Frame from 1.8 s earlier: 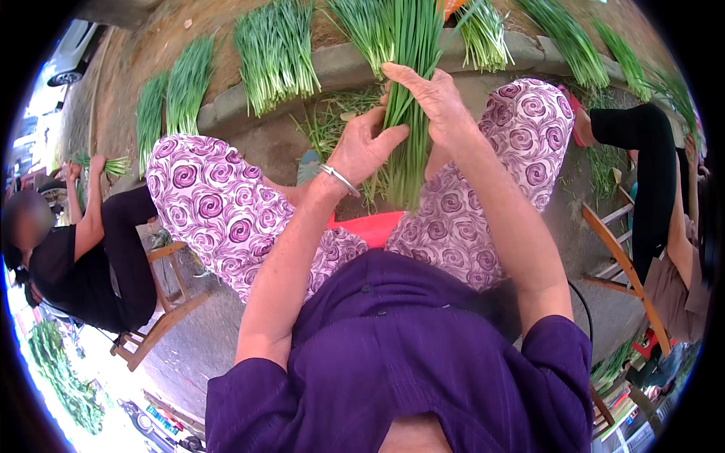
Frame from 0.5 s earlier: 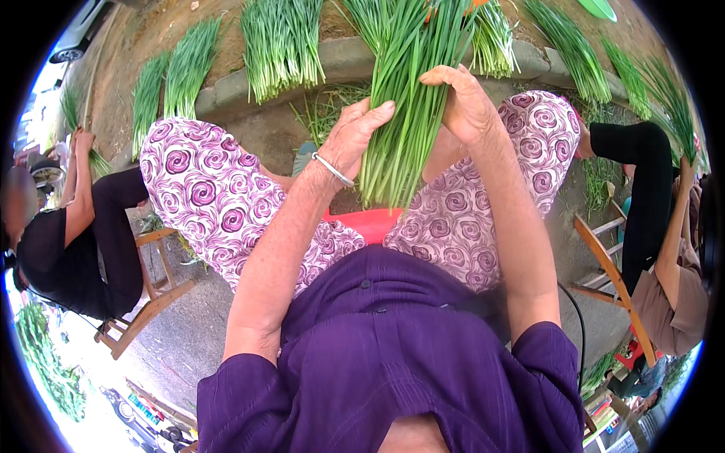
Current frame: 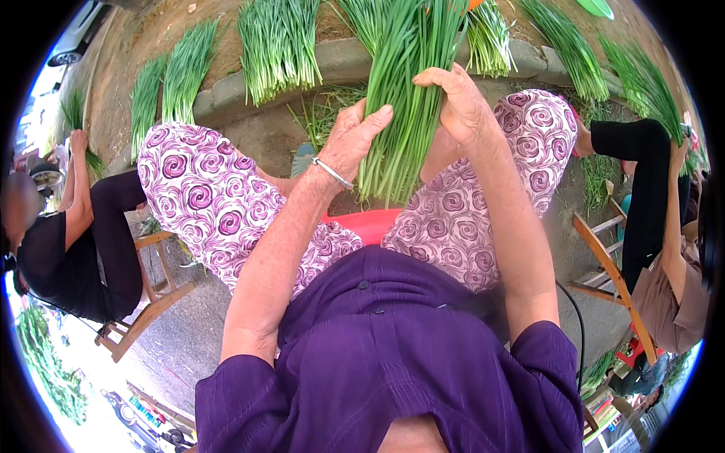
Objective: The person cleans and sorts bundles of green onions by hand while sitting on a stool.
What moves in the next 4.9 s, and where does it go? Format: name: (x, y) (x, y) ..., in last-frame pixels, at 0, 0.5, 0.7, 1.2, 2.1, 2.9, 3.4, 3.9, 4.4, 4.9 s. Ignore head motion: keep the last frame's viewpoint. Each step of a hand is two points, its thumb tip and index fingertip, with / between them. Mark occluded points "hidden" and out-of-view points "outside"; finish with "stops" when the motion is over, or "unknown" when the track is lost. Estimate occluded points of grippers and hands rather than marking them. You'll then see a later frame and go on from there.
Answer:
bunch of green onions: (408, 96) (410, 93) (401, 95) (394, 94) (371, 88) (359, 87) (385, 99) (380, 98) (370, 96) (358, 94)
left hand: (393, 110)/(401, 100) (397, 114)/(406, 109) (410, 135)/(418, 123) (401, 127)/(422, 135) (390, 114)/(394, 109) (367, 100)/(388, 106) (396, 127)/(408, 132) (395, 125)/(404, 130) (388, 118)/(400, 120) (380, 116)/(382, 115)
right hand: (417, 78)/(413, 65) (423, 72)/(419, 61) (409, 78)/(404, 67) (403, 75)/(395, 62) (404, 66)/(401, 66) (421, 54)/(410, 55) (436, 47)/(423, 57) (445, 45)/(427, 42) (441, 47)/(430, 43) (441, 49)/(438, 45)

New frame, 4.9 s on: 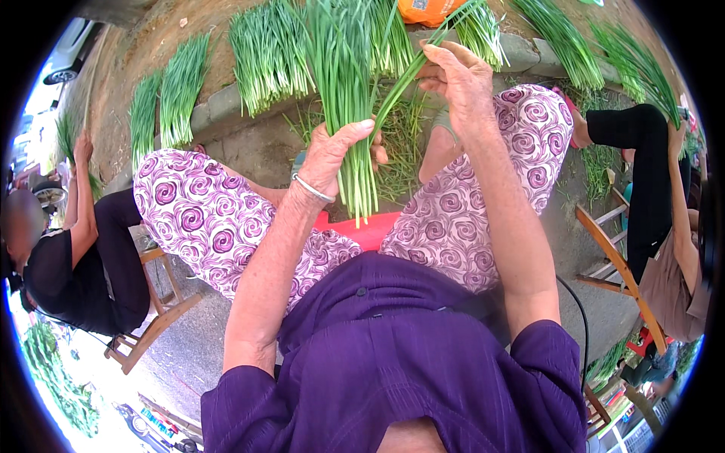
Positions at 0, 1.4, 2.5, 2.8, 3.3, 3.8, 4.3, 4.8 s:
bunch of green onions: (347, 102) (340, 101) (336, 99) (334, 99) (347, 107) (348, 100) (317, 79) (396, 85)
left hand: (370, 123)/(373, 121) (356, 115)/(367, 111) (341, 108)/(364, 108) (348, 112)/(365, 109) (360, 127)/(372, 130) (365, 127)/(378, 124) (343, 110)/(337, 109) (362, 131)/(354, 92)
right hand: (428, 50)/(426, 45) (383, 97)/(376, 97) (382, 82)/(385, 95) (392, 72)/(391, 89) (427, 55)/(426, 74) (475, 41)/(472, 35) (400, 87)/(413, 59) (390, 76)/(380, 72)

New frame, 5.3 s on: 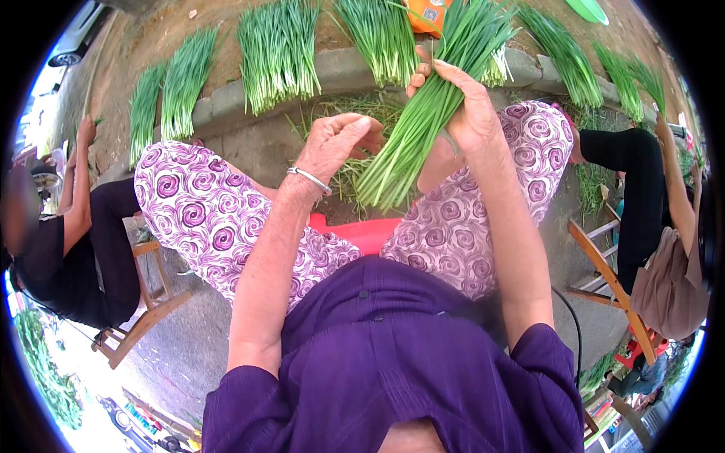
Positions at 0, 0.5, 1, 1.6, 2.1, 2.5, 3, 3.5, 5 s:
bunch of green onions: (434, 104) (417, 112) (414, 111) (413, 114) (407, 110) (412, 113) (414, 119) (414, 121) (374, 111)
left hand: (371, 118)/(384, 129) (410, 161)/(429, 166) (412, 149)/(420, 155) (392, 126)/(428, 142) (418, 158)/(416, 155) (397, 120)/(421, 142) (390, 113)/(418, 137) (389, 111)/(425, 135) (360, 90)/(398, 111)
right hand: (441, 63)/(420, 53) (413, 83)/(383, 69) (411, 80)/(389, 67) (420, 75)/(389, 64) (408, 79)/(389, 68) (416, 73)/(396, 64) (418, 72)/(394, 63) (424, 69)/(398, 61) (386, 102)/(382, 86)

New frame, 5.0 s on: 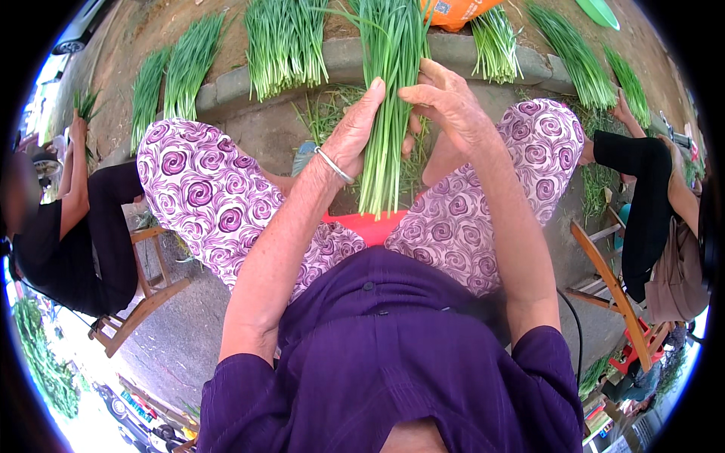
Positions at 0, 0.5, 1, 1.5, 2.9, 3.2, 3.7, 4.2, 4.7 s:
bunch of green onions: (389, 100) (382, 96) (381, 93) (374, 91) (381, 89) (391, 89) (387, 94) (378, 94) (362, 100)
left hand: (376, 78)/(413, 101) (370, 77)/(404, 99) (387, 88)/(407, 97) (360, 80)/(393, 86) (378, 85)/(403, 105) (393, 96)/(408, 111) (380, 90)/(409, 102) (376, 86)/(401, 93) (374, 86)/(388, 92)
right hand: (402, 91)/(397, 76) (395, 107)/(392, 71) (400, 100)/(398, 68) (394, 98)/(406, 72) (399, 90)/(397, 90) (406, 86)/(408, 91) (412, 80)/(408, 85) (410, 78)/(400, 81) (413, 76)/(401, 76)

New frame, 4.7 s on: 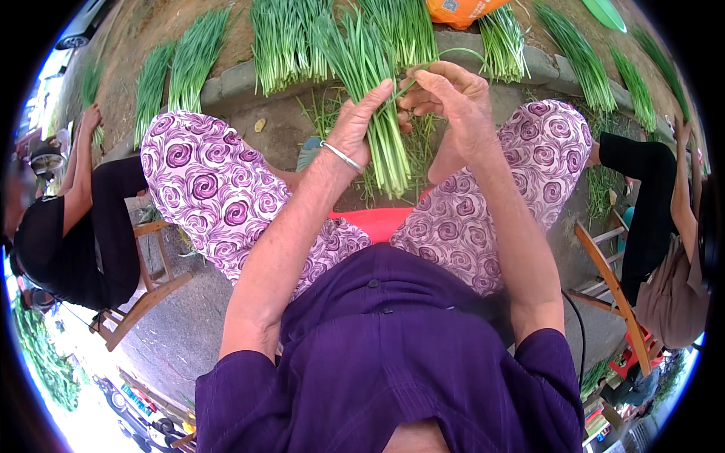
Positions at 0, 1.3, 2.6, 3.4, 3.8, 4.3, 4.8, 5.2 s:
bunch of green onions: (372, 96) (389, 91) (360, 80) stops
left hand: (384, 83)/(397, 88) (401, 96)/(413, 107) (358, 72)/(380, 82) (369, 74)/(379, 79) (371, 79)/(378, 85) (369, 79)/(377, 79) (375, 78)/(377, 78) (380, 85)/(380, 88)
right hand: (424, 73)/(411, 72) (414, 78)/(421, 91) (386, 128)/(393, 119) (397, 115)/(399, 109) (386, 124)/(396, 119) (385, 124)/(394, 120) (386, 126)/(389, 121) (383, 129)/(387, 124)

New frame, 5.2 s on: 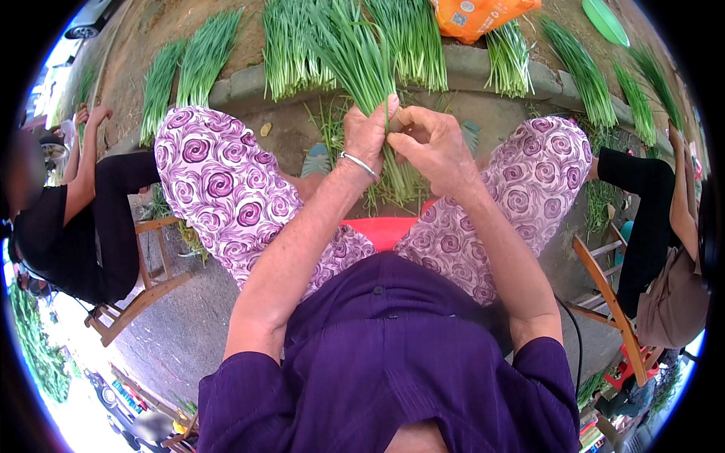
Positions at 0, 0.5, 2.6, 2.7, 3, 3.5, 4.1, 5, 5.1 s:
bunch of green onions: (369, 93) (372, 93) (327, 87) (320, 91) (316, 89) (301, 87) (301, 86) (328, 77) (349, 76)
left hand: (392, 97)/(391, 100) (393, 97)/(394, 95) (341, 78)/(344, 85) (332, 78)/(338, 86) (322, 75)/(332, 83) (301, 73)/(308, 78) (289, 60)/(304, 64) (338, 62)/(349, 69) (364, 71)/(370, 77)
right hand: (394, 141)/(397, 136) (400, 123)/(401, 122) (417, 106)/(402, 120) (411, 111)/(399, 127) (405, 118)/(392, 134) (417, 112)/(402, 129) (395, 144)/(396, 156) (397, 151)/(393, 165) (414, 104)/(401, 121)

